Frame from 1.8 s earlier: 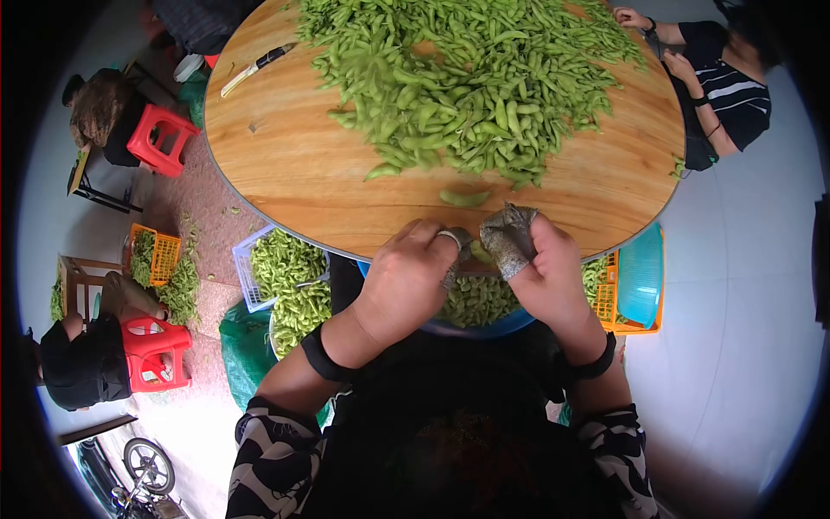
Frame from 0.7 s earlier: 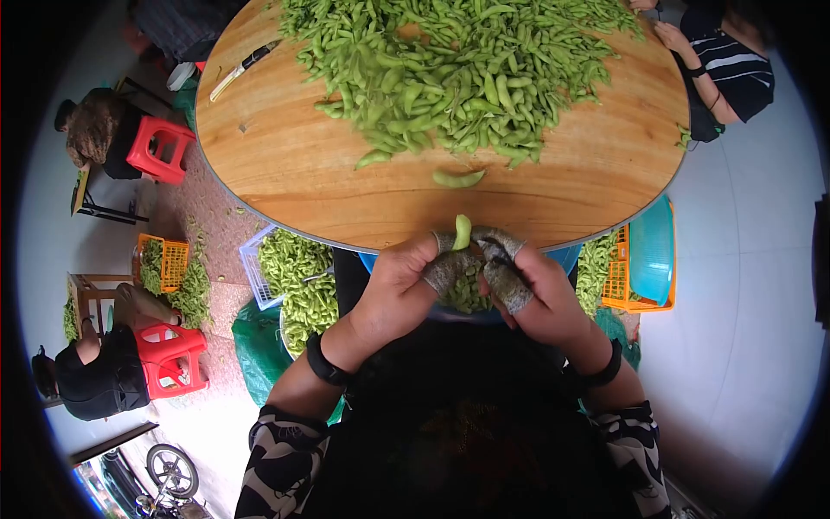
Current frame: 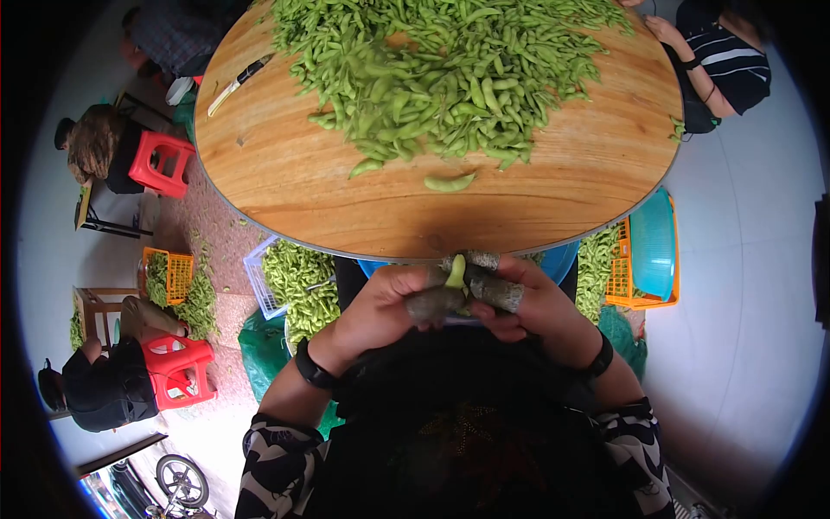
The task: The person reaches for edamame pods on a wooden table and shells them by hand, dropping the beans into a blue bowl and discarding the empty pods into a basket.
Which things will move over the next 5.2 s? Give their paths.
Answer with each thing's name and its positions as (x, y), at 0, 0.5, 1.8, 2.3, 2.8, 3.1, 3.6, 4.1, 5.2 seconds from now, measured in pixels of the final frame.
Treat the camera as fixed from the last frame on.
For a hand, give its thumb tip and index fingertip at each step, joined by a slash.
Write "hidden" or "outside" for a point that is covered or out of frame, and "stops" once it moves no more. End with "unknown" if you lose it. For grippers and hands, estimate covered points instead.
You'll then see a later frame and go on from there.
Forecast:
green edamame pod: (456, 274) (457, 266) (440, 293) (471, 325) (424, 283) hidden hidden hidden hidden
curved green edamame pod: (450, 184) (450, 184) (450, 184) (450, 184) (450, 184) (446, 209) (440, 249) (443, 264) (452, 296)
left hand: (449, 308)/(460, 300) (441, 278)/(435, 271) (428, 300)/(431, 305) (457, 319)/(458, 335) (414, 293)/(419, 296) (292, 284)/(280, 288) (437, 284)/(446, 261) (433, 289)/(435, 273) (436, 320)/(443, 318)
right hand: (476, 285)/(457, 280) (477, 287)/(461, 277) (465, 294)/(466, 270) (469, 303)/(460, 297) (473, 269)/(482, 248) (430, 202)/(446, 180) (455, 267)/(457, 240) (457, 281)/(438, 241) (468, 298)/(475, 272)

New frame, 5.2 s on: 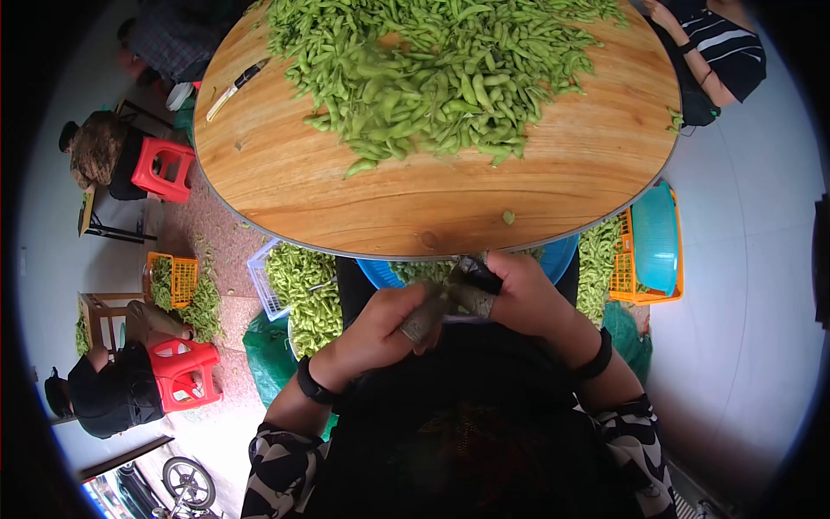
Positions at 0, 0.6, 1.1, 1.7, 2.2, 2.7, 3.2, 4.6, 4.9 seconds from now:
curved green edamame pod: (447, 293) (441, 267) (433, 299) (450, 296) (446, 298) (441, 296) (421, 300) hidden hidden
left hand: (430, 317)/(438, 315) (421, 286)/(431, 294) (418, 283)/(436, 302) (441, 291)/(441, 313) (426, 309)/(434, 310) (418, 318)/(438, 305) (392, 305)/(401, 272) (417, 281)/(419, 259) (420, 285)/(427, 268)
right hand: (462, 294)/(469, 269) (503, 257)/(493, 227) (454, 285)/(450, 278) (461, 293)/(459, 286) (471, 295)/(476, 273) (450, 307)/(455, 285) (464, 292)/(465, 273) (454, 265)/(446, 242) (459, 288)/(443, 260)

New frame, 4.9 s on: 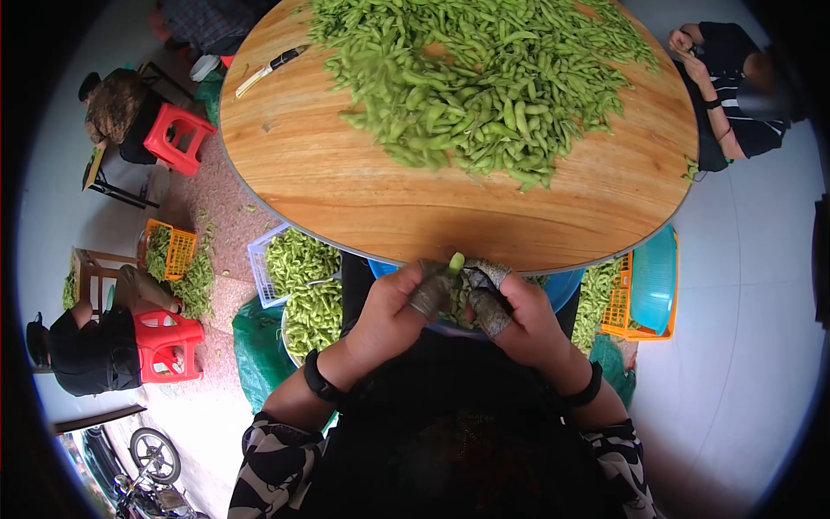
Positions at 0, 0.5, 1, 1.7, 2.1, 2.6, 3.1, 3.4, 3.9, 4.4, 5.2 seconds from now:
green edamame pod: (455, 265) (465, 305) (468, 282) (464, 309) (459, 306) (451, 297) (448, 326) (444, 320) (455, 274) (454, 327) hidden
green edamame pod: hidden hidden hidden hidden hidden hidden hidden hidden (463, 210) (477, 242) (444, 267)
left hand: (439, 297)/(449, 281) (454, 319)/(461, 324) (456, 303)/(452, 313) (443, 322)/(451, 328) (451, 305)/(452, 321) (443, 291)/(447, 287) (453, 297)/(463, 302) (441, 291)/(451, 292) (438, 255)/(446, 263) (457, 294)/(466, 293) (439, 300)/(452, 291)
right hand: (478, 304)/(467, 276) (486, 315)/(457, 296) (487, 318)/(470, 300) (485, 316)/(491, 298) (469, 303)/(472, 294) (464, 297)/(470, 279) (465, 310)/(470, 281) (477, 299)/(479, 271) (474, 266)/(484, 245) (474, 265)/(472, 249) (475, 306)/(467, 281)

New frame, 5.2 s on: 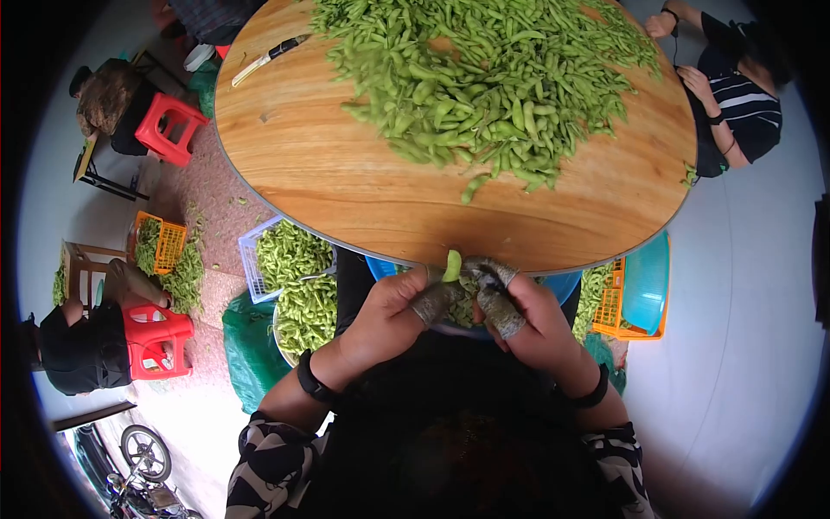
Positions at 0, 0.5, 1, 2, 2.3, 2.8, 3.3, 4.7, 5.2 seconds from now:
green edamame pod: (451, 267) (463, 281) (462, 277) (448, 318) (471, 338) hidden hidden hidden hidden
green edamame pod: (473, 187) (473, 187) (473, 187) (473, 187) (473, 187) (473, 187) hidden hidden (431, 311)
left hand: (445, 300)/(458, 291) (454, 305)/(448, 297) (452, 289)/(440, 290) (439, 321)/(443, 323) (464, 353)/(464, 357) (272, 278)/(254, 276) (312, 480)/(315, 463) (464, 431)/(471, 417) (424, 295)/(434, 288)
right hand: (483, 307)/(475, 282) (478, 304)/(464, 295) (481, 304)/(466, 286) (469, 315)/(482, 291) (473, 324)/(465, 321) (481, 251)/(493, 233) (484, 227)/(497, 206) (371, 301)/(373, 286) (474, 320)/(476, 294)

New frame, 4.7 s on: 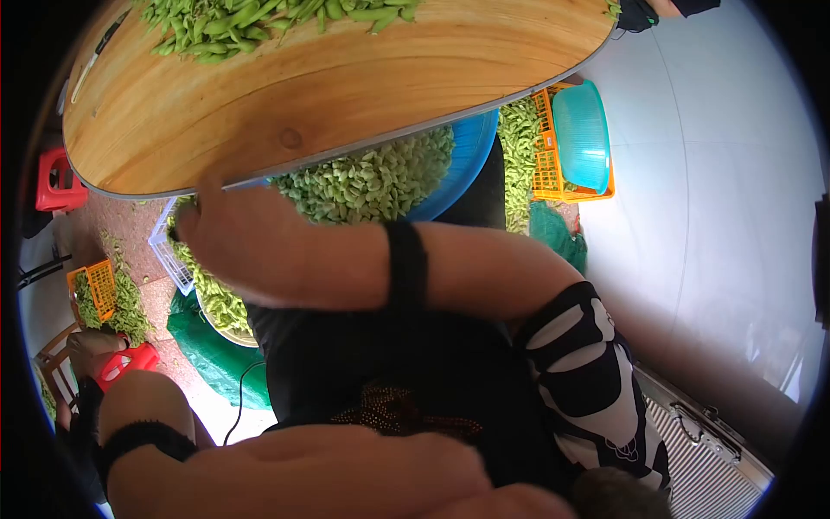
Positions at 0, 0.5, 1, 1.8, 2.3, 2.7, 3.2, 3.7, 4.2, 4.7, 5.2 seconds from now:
green edamame pod: hidden (296, 229) (312, 160) (316, 161) (318, 161) (328, 170) (324, 179) (343, 216) (300, 149) (293, 154) (312, 167)
left hand: (320, 430)/(325, 402) (247, 215)/(258, 200) (282, 185)/(295, 166) (279, 191)/(294, 188) (291, 181)/(293, 159) (301, 195)/(314, 187) (305, 196)/(317, 208) (297, 205)/(305, 223) (274, 182)/(292, 170) (275, 188)/(277, 153) (287, 199)/(287, 177)
right hand: (210, 249)/(209, 230) (322, 223)/(312, 183) (354, 191)/(326, 138) (328, 186)/(295, 159) (333, 184)/(294, 147) (336, 185)/(300, 165) (320, 164)/(312, 143) (346, 199)/(359, 172) (304, 194)/(305, 146) (339, 181)/(310, 118) (336, 206)/(305, 179)

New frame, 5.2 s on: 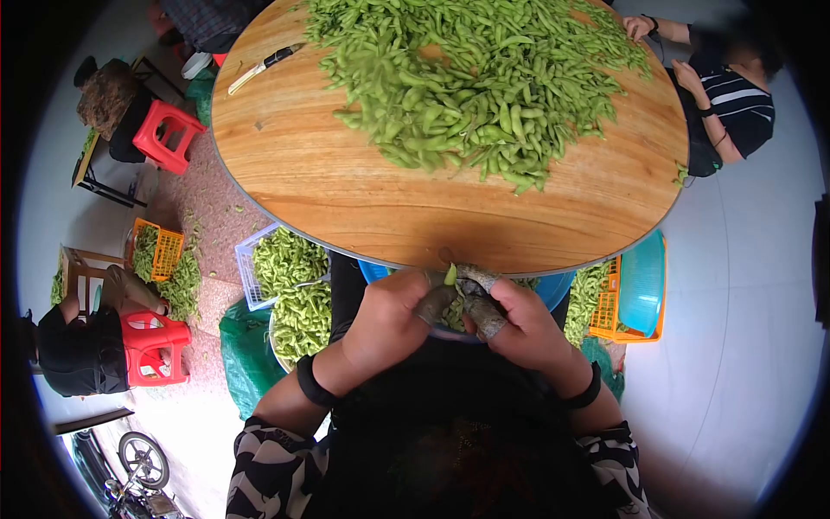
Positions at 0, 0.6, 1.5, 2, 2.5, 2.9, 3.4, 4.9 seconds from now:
green edamame pod: (450, 276) (454, 278) (452, 298) (310, 256) hidden hidden hidden hidden
green edamame pod: hidden hidden hidden hidden (482, 199) (470, 196) (476, 251) (456, 298)
left hand: (442, 297)/(446, 283) (443, 291)/(439, 284) (434, 305)/(437, 317) (311, 276)/(308, 254) (407, 262)/(401, 228) (463, 230)/(468, 222) (450, 275)/(462, 268) (431, 323)/(444, 309)
right hand: (476, 313)/(459, 289) (474, 304)/(456, 290) (461, 303)/(467, 275) (537, 183)/(554, 187) (494, 183)/(508, 181) (508, 205)/(502, 190) (495, 279)/(476, 253) (476, 314)/(480, 284)

